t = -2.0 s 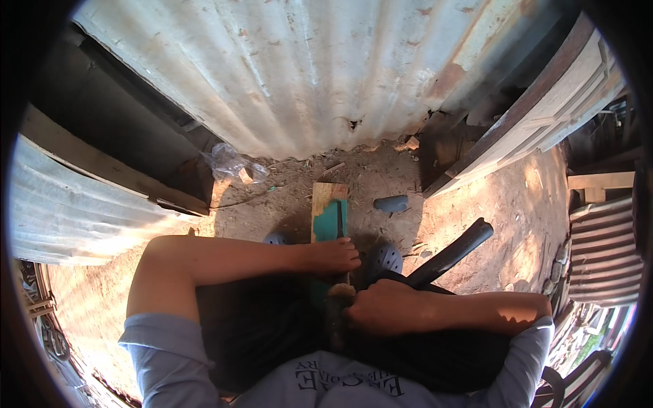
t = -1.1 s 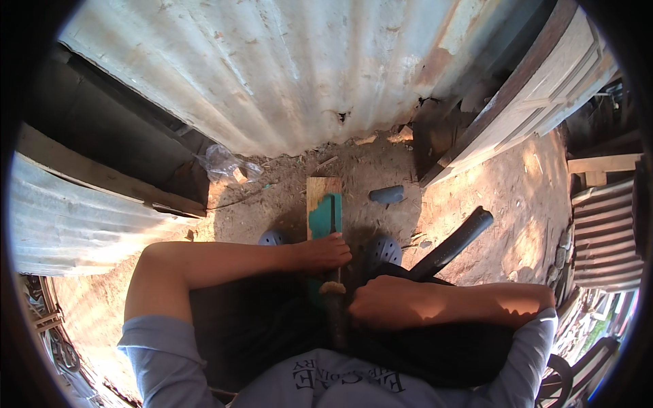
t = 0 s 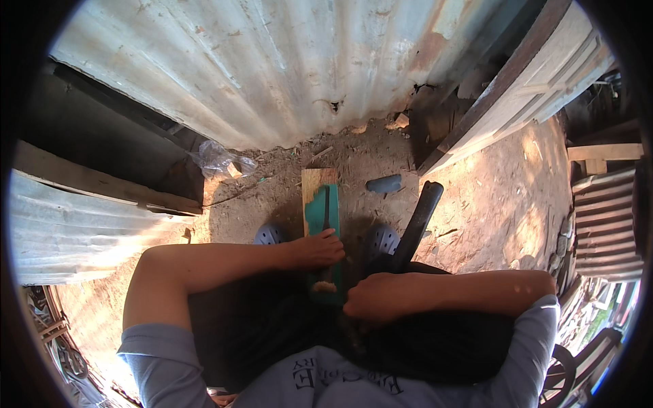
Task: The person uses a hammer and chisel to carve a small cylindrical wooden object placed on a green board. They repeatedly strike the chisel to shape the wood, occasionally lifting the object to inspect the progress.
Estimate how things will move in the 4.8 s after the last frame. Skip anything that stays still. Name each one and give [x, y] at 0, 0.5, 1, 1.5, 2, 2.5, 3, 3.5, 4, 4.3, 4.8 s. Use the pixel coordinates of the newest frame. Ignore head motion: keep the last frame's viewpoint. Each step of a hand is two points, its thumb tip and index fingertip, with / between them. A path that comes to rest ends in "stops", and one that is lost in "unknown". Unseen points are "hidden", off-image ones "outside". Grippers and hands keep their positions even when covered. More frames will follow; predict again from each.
chisel with wooden handle: [325, 243] [325, 235] [334, 243] [339, 237] stops
ball-peen hammer with black handle: [394, 267] [396, 260] [397, 264] [400, 263] [404, 262] [416, 257] [408, 264] [408, 265] [407, 260] [409, 262] [413, 262]

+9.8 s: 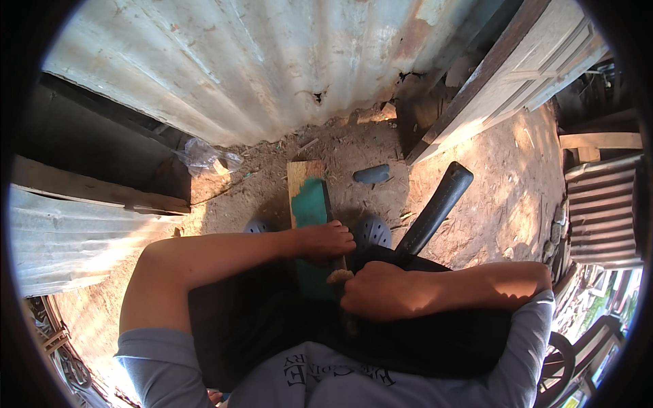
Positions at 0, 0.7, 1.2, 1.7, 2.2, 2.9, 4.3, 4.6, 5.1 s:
chisel with wooden handle: [333, 234] [336, 232] [330, 227] [318, 228] [306, 223] [306, 227] [308, 221] [311, 222] [315, 230]
left hand: [330, 259]/[342, 250] [330, 257]/[345, 248] [325, 253]/[339, 245] [314, 250]/[331, 243] [299, 248]/[315, 238] [308, 246]/[316, 243] [310, 241]/[319, 235] [314, 242]/[320, 234] [319, 255]/[326, 250]

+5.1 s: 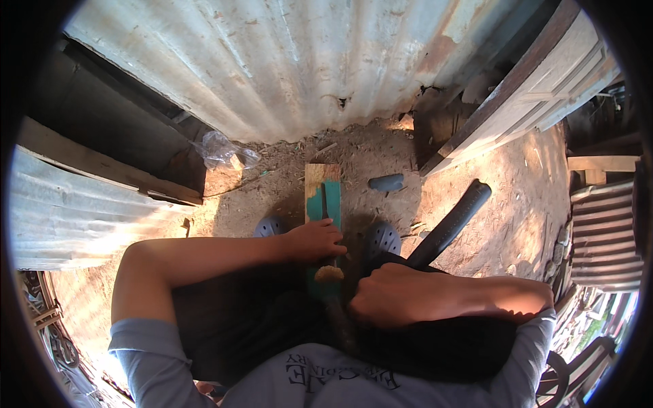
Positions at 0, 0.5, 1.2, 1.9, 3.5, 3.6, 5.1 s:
left hand: [329, 257]/[336, 253] [326, 257]/[334, 253] [329, 264]/[338, 258] [331, 261]/[340, 257] [333, 261]/[344, 257] [334, 262]/[345, 257] [336, 261]/[350, 256]

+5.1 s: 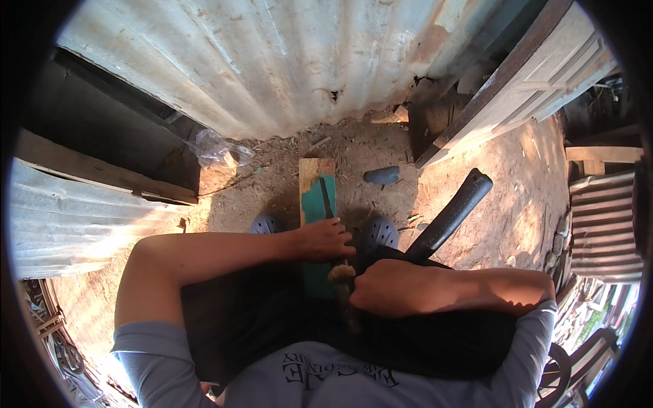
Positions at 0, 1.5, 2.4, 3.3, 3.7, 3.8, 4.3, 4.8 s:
right hand: [371, 305]/[375, 301] [362, 312]/[364, 309] [360, 310]/[361, 304] [358, 305]/[362, 299] stops

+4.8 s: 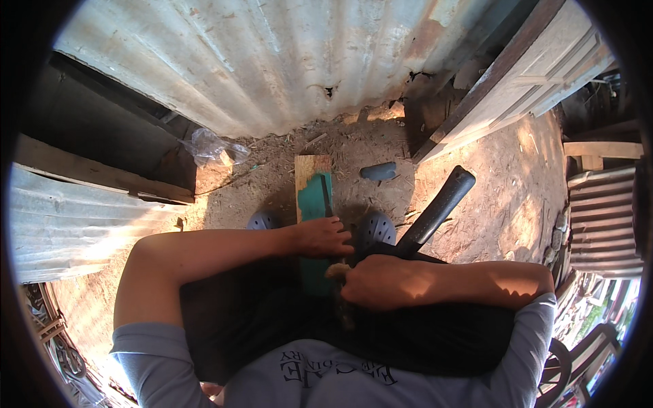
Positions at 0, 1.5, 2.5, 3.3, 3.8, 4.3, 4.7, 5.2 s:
chisel with wooden handle: [331, 226] [330, 227] [327, 226] [325, 208] [369, 195] [366, 183] [368, 181] [367, 172]
ball-peen hammer with black handle: [404, 248] [409, 255] [399, 250] [444, 228] [461, 218] [453, 223] [452, 222] [458, 216]
left hand: [334, 252]/[345, 249] [333, 253]/[342, 249] [331, 250]/[341, 248] [326, 229]/[340, 222] [383, 218]/[398, 197] [395, 196]/[398, 174] [396, 186]/[398, 177] [401, 180]/[401, 164]
right hand: [360, 297]/[363, 295] [368, 310]/[370, 306] [365, 302]/[363, 297] [395, 285]/[389, 275] [465, 183]/[454, 187] [453, 190]/[442, 197] [453, 190]/[443, 201] [470, 185]/[456, 192]

